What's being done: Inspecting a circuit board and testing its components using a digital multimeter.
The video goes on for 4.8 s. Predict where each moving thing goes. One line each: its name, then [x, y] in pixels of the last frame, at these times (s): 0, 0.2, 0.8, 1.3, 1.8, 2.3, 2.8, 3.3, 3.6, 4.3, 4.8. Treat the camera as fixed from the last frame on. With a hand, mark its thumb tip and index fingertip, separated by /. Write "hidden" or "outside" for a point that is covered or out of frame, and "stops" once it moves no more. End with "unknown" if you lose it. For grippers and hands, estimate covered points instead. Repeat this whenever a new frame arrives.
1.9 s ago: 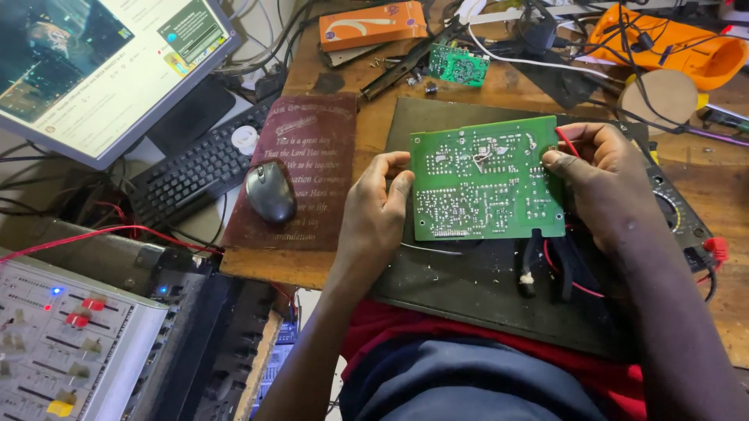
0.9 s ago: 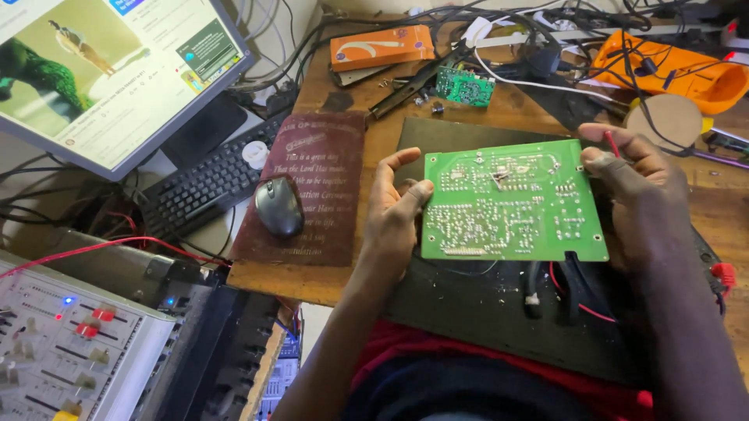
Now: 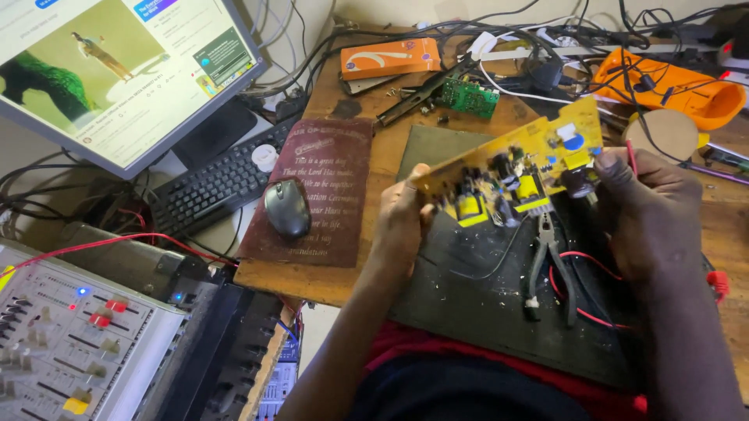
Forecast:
green and yellow circuit board: [513, 166] [512, 167] [514, 168] [510, 173] [507, 180] stops
red multimeter test lead: [632, 158] [630, 160] [626, 161] [620, 157] stops
left hand: [421, 168]/[425, 201] [399, 168]/[424, 205] [433, 180]/[441, 179] [425, 175]/[433, 186] [422, 175]/[431, 184] [423, 171]/[429, 174] stops
right hand: [594, 154]/[584, 163] [590, 158]/[577, 154] [591, 159]/[574, 165] [588, 159]/[576, 178] [586, 165]/[565, 175] [588, 164]/[593, 204] [596, 163]/[584, 199] [596, 162]/[590, 201] [596, 162]/[581, 195] [596, 162]/[596, 206] [595, 162]/[587, 202]

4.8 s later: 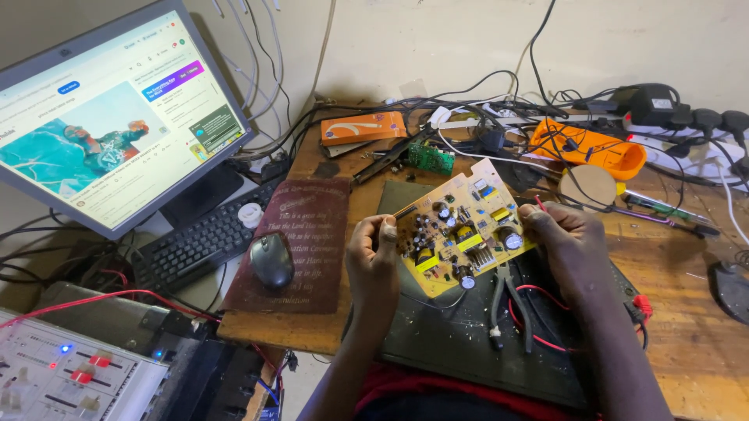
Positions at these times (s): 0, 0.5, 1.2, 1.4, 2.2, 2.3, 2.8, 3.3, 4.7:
green and yellow circuit board: [460, 228] [458, 226] [467, 205] [470, 205] [475, 210] [475, 211] [476, 213] [475, 208] [476, 203]
red multimeter test lead: [541, 205] [540, 212] [544, 196] [546, 194] hidden hidden hidden hidden [565, 204]
left hand: [389, 224]/[397, 225] [388, 223]/[397, 227] [423, 235]/[430, 235] [437, 242]/[439, 236] [453, 256]/[454, 243] [451, 257]/[453, 245] [443, 245]/[455, 241] [423, 236]/[433, 255] [415, 223]/[420, 240]
right hand: [523, 208]/[523, 240] [517, 210]/[509, 217] [532, 201]/[526, 216] [534, 199]/[520, 210] [536, 197]/[523, 212] [532, 196]/[529, 219] [534, 197]/[527, 216] [541, 196]/[532, 218] [542, 204]/[540, 211]

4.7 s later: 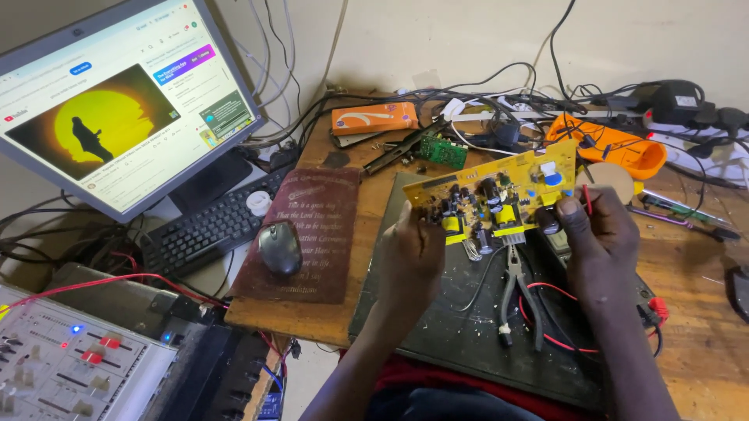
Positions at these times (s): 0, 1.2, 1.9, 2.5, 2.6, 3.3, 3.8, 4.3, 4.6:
green and yellow circuit board: [494, 196] [506, 195] [505, 194] [492, 220] [488, 233] [472, 244] [484, 229] [481, 235] [504, 212]
red multimeter test lead: [588, 201] [599, 193] [599, 195] [562, 203] [558, 205] [537, 216] [527, 287] [582, 244] [588, 234]
black multimeter test lead: [465, 309] [465, 309] [465, 309] [465, 309] [465, 309] [465, 309] [489, 264] [547, 242] [541, 223]
left hand: [431, 215]/[434, 234] [437, 229]/[446, 236] [443, 222]/[446, 221] [426, 223]/[424, 225] [425, 230]/[425, 235] [416, 255]/[417, 247] [475, 211]/[478, 219] [493, 288]/[491, 218] [489, 238]/[479, 192]
right hand: [564, 200]/[561, 208] [580, 191]/[572, 203] [576, 190]/[569, 209] [542, 202]/[537, 224] [533, 217]/[533, 238] [540, 222]/[529, 218] [483, 314]/[487, 281] [541, 253]/[532, 230] [559, 247]/[543, 239]

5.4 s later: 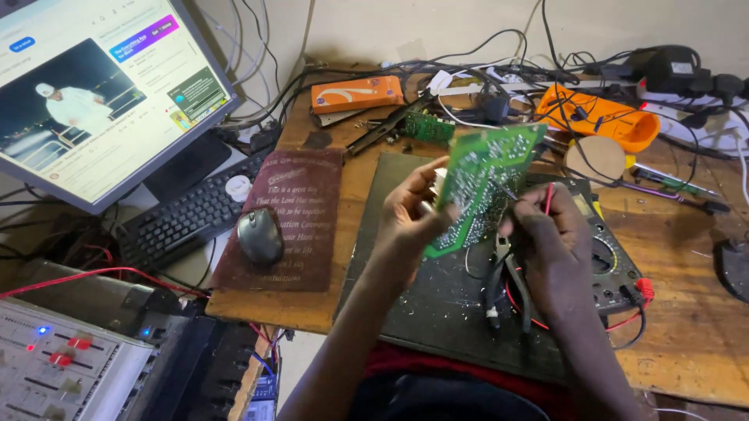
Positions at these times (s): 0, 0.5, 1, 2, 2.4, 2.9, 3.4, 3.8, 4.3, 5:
green and yellow circuit board: [482, 187] [516, 202] [511, 198] [468, 186] [472, 188] [472, 189] [475, 192] [474, 191] [478, 190] [471, 192]
red multimeter test lead: [549, 200] [578, 196] [579, 203] [535, 228] stops
black multimeter test lead: [513, 196] [569, 185] [565, 189] [479, 216] [479, 220] [478, 223] [479, 224] [479, 225] [482, 226] [485, 228]
left hand: [457, 215]/[448, 163] [491, 243]/[480, 169] [496, 241]/[463, 184] [456, 213]/[447, 204] [459, 218]/[448, 201] [459, 219]/[448, 203] [459, 223]/[448, 196] [458, 224]/[446, 214] [458, 229]/[451, 198] [464, 226]/[444, 190]
right hand: [523, 207]/[517, 208] [551, 218]/[556, 205] [556, 219]/[556, 213] [504, 231]/[502, 236] [501, 238]/[497, 234] [503, 245]/[499, 246] stops

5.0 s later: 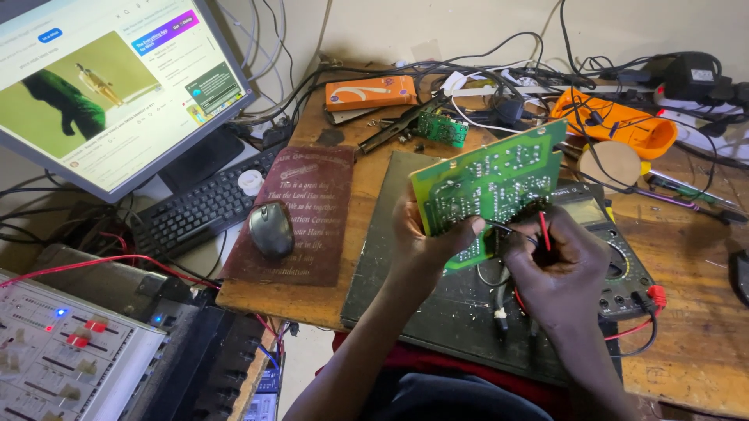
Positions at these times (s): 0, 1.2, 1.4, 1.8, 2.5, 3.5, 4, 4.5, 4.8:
red multimeter test lead: [544, 230] [518, 224] [520, 223] [524, 225] [514, 226] [490, 217] [488, 217] [515, 227] [518, 226]
black multimeter test lead: [501, 227] [486, 223] [488, 225] [490, 226] [491, 232] [491, 234] [490, 236] [490, 237] [492, 229]
left hand: [478, 224]/[459, 188] [479, 218]/[445, 177] [479, 221]/[447, 182] [477, 222]/[445, 181] [485, 222]/[451, 178] [487, 222]/[454, 179] [491, 224]/[457, 178] [485, 223]/[451, 177] [484, 224]/[449, 177]
right hand: [516, 240]/[512, 243] [506, 216]/[506, 206] [506, 211]/[507, 206] [508, 210]/[508, 204] [504, 219]/[503, 214] [505, 213]/[501, 216] [502, 212]/[500, 219] [505, 213]/[505, 227] [506, 210]/[505, 219]

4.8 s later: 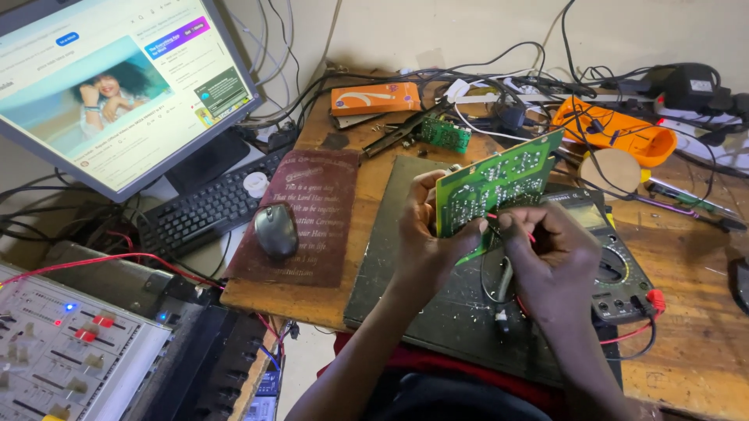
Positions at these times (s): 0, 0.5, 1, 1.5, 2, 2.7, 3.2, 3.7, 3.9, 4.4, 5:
green and yellow circuit board: [495, 188] [496, 190] [497, 190] [488, 191] [469, 189] [492, 200] [515, 170] [501, 164] [500, 164] [497, 166] [505, 170]
red multimeter test lead: [520, 229] [519, 230] [521, 229] [517, 223] [516, 233] [564, 204] [586, 200] [545, 211] [546, 210] [525, 216] [531, 214]
black multimeter test lead: [494, 232] [494, 233] [494, 232] [495, 229] [491, 220] [541, 181] [564, 180] [519, 189] [520, 188] [508, 198] [510, 200]
left hand: [486, 227]/[452, 180] [487, 226]/[455, 178] [489, 228]/[456, 178] [487, 224]/[454, 178] [471, 208]/[441, 186] [460, 227]/[474, 192] [425, 199]/[453, 173] [497, 200]/[475, 174] [495, 204]/[478, 173] [486, 192]/[466, 148] [497, 207]/[479, 168]
right hand: [507, 213]/[507, 222] [504, 215]/[504, 219] [503, 212]/[505, 211] [511, 217]/[512, 214] [499, 233]/[504, 215] [545, 202]/[556, 193] [569, 192]/[587, 193] [530, 202]/[535, 197] [530, 201]/[543, 190] [511, 209]/[520, 194] [519, 208]/[522, 207]

